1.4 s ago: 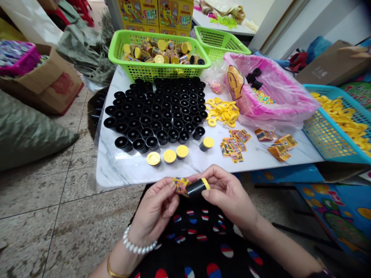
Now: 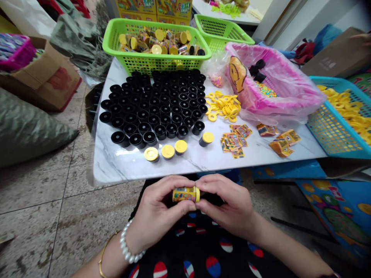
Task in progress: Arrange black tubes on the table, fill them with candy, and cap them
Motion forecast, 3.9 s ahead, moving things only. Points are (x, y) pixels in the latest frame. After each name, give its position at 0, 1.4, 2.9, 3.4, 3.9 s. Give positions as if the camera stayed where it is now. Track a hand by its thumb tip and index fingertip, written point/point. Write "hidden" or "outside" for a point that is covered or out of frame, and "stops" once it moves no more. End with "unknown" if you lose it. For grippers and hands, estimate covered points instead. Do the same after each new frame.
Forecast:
left hand: (194, 204)/(193, 184) (197, 190)/(195, 194) unknown
right hand: (200, 202)/(196, 190) (200, 205)/(201, 191) (218, 126)/(217, 124) (240, 112)/(232, 114) (234, 134)/(234, 139)

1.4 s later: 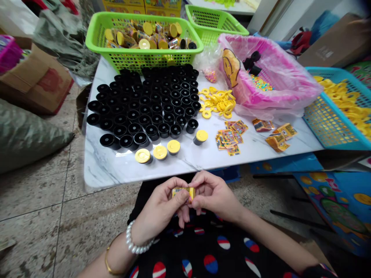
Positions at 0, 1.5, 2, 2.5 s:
right hand: (194, 208)/(196, 192) (212, 124)/(211, 122) (234, 109)/(227, 110) (230, 131)/(229, 136)

